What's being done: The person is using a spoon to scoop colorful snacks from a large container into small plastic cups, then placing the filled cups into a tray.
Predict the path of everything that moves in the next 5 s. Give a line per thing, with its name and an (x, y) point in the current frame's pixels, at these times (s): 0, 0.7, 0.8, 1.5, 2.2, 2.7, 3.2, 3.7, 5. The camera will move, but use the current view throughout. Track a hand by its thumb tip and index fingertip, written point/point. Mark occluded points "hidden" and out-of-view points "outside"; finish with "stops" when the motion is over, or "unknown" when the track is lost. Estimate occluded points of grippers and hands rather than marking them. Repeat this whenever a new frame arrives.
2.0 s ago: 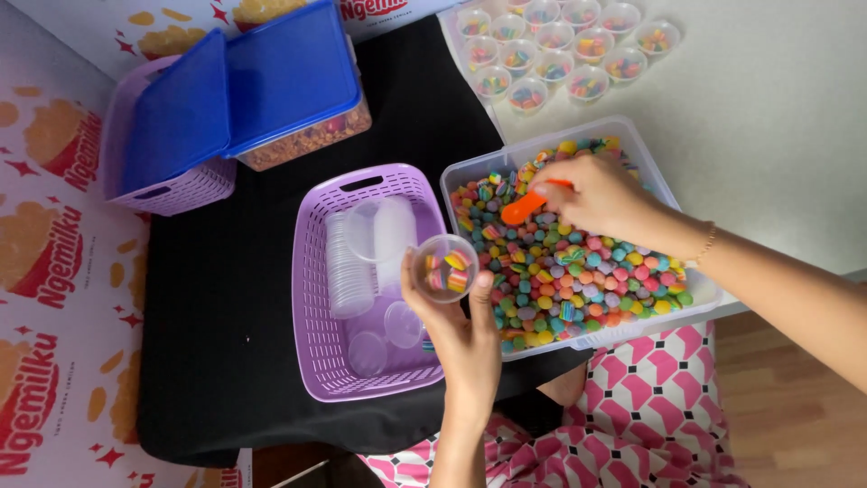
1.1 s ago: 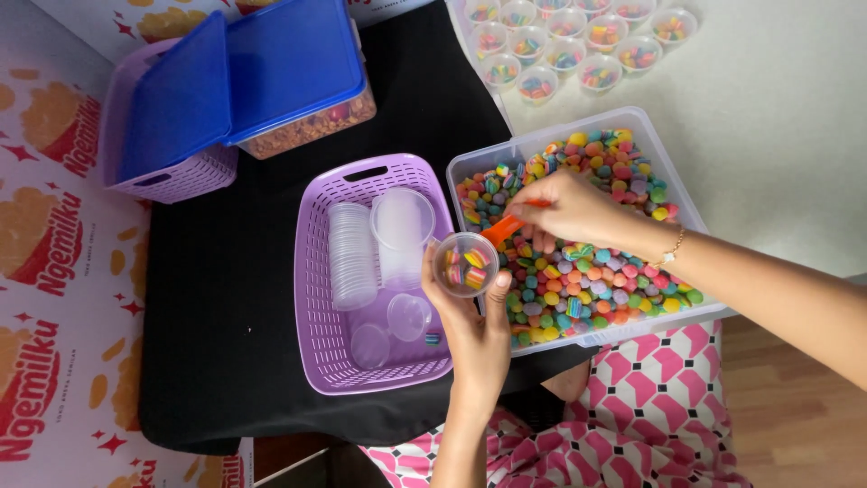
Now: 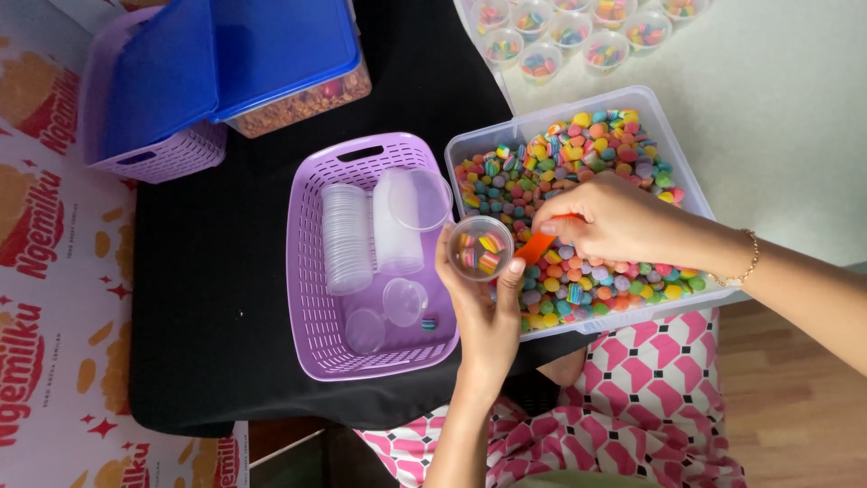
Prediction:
orange plastic spoon: (542, 240) (520, 255) (525, 254) (526, 286) (594, 224) (555, 223) (542, 240) (706, 272) (707, 269)
small clear lidded cup: (480, 249) (472, 246) (473, 245) (465, 236) (482, 237) (510, 246) (513, 248) (527, 261) (571, 281)
left hand: (517, 262)/(442, 228) (508, 258)/(430, 228) (508, 258)/(430, 228) (500, 250)/(427, 218) (516, 254)/(458, 214) (543, 266)/(486, 221) (544, 271)/(489, 219) (560, 286)/(497, 234) (588, 305)/(569, 265)
right hand: (551, 222)/(533, 231) (532, 234)/(517, 253) (536, 243)/(524, 261) (538, 273)/(522, 282) (619, 215)/(590, 214) (599, 219)/(571, 213) (607, 235)/(562, 237) (724, 276)/(730, 266) (576, 286)/(580, 260)

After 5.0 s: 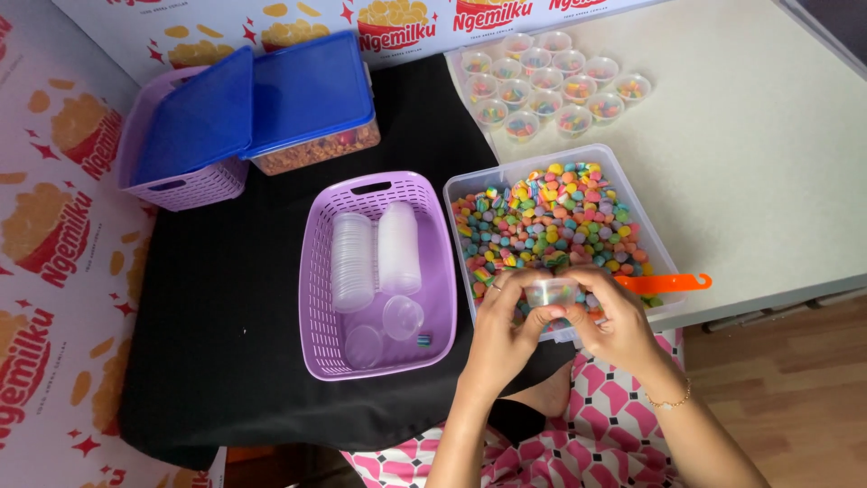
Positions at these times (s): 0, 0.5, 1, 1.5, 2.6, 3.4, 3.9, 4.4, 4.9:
orange plastic spoon: (661, 283) (661, 283) (661, 283) hidden (647, 291) (525, 250) (516, 259) (521, 227) (514, 198)
small clear lidded cup: (551, 293) (670, 146) (644, 129) (639, 122) stops
small clear lidded cup: (402, 317) (402, 317) (402, 317) (402, 317) (501, 262) (439, 264) (446, 269) (496, 260) (484, 265)
left hand: (566, 310)/(550, 277) (562, 301)/(541, 263) (563, 303)/(551, 270) (555, 315)/(552, 310) (528, 286)/(489, 248) (462, 278)/(401, 247) (468, 283)/(406, 253) (515, 276)/(468, 240) (506, 277)/(445, 251)
right hand: (556, 300)/(558, 277) (650, 162)/(666, 135) (647, 141)/(631, 123) (420, 301)/(416, 305) (649, 278)/(632, 255) (527, 243)/(526, 249) (510, 251)/(511, 256) (536, 222)/(511, 215) (528, 197)/(522, 197)

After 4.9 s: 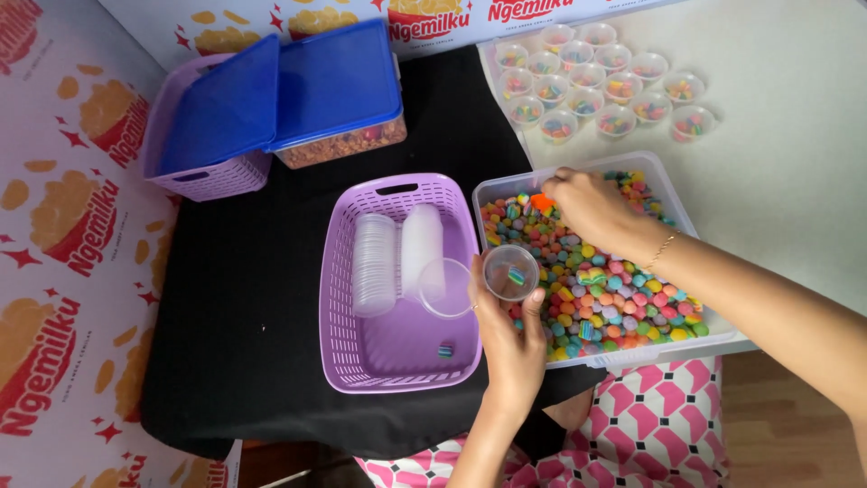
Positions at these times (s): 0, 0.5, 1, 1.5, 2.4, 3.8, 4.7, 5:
orange plastic spoon: (545, 202) (540, 205) (569, 210) (564, 219) (564, 208) (549, 202) (548, 211) (565, 203)
right hand: (560, 201)/(554, 201) (549, 207)/(546, 206) (569, 197)/(562, 203) (572, 204)/(558, 205) (574, 200)/(571, 201) (556, 188)/(546, 190) (551, 194)/(550, 215) (578, 183)/(565, 190)

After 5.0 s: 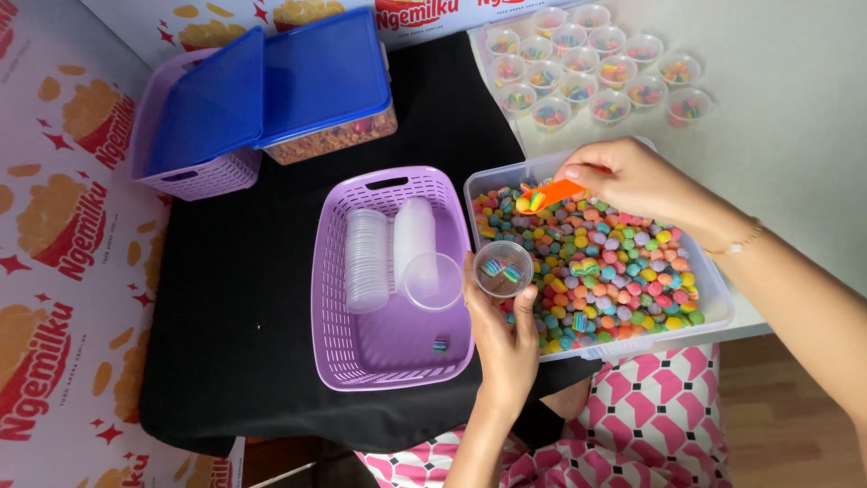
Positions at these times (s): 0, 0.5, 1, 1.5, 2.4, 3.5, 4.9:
orange plastic spoon: (558, 191) (577, 213) (544, 234) (530, 246) (525, 192) (528, 208) (531, 259)
right hand: (571, 171)/(558, 178) (583, 208)/(578, 203) (557, 232)/(541, 228) (542, 242)/(532, 237) (548, 206)/(536, 211) (534, 198)/(528, 196) (572, 253)/(550, 249)

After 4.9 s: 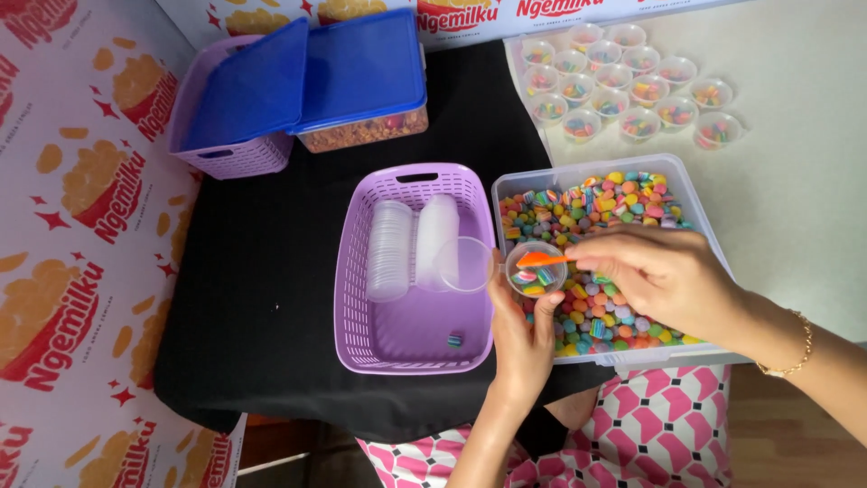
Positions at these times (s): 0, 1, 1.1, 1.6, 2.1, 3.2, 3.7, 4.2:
orange plastic spoon: (555, 259) (639, 242) (627, 223) (598, 225) (624, 224) (600, 287) (658, 282) (699, 304)
small clear lidded cup: (535, 270) (521, 273) (513, 273) (500, 278) (527, 279) (552, 281) (546, 283) (601, 314)
left hand: (554, 294)/(498, 248) (534, 299)/(482, 260) (524, 299)/(471, 261) (514, 302)/(458, 266) (527, 303)/(489, 246) (560, 315)/(504, 255) (552, 314)/(536, 289) (623, 350)/(588, 322)
right hand: (596, 257)/(575, 251) (658, 249)/(646, 233) (643, 224)/(628, 213) (611, 218)/(598, 217) (645, 213)/(622, 212) (660, 285)/(612, 288) (684, 301)/(682, 270) (731, 301)/(705, 350)

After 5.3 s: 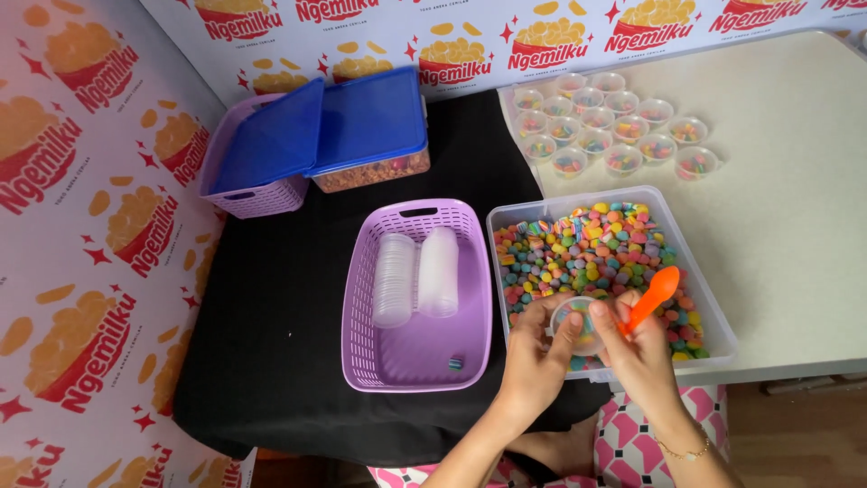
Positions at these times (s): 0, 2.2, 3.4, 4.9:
orange plastic spoon: (648, 304) (725, 321) (654, 282) (605, 283)
small clear lidded cup: (580, 327) (487, 103) (494, 121) (494, 121)
small clear lidded cup: hidden hidden (401, 294) (531, 311)
left hand: (578, 316)/(576, 299) (474, 127)/(471, 118) (399, 301)/(420, 280) (551, 341)/(527, 292)
right hand: (596, 307)/(624, 331) (764, 321)/(719, 320) (653, 293)/(642, 294) (606, 310)/(579, 304)

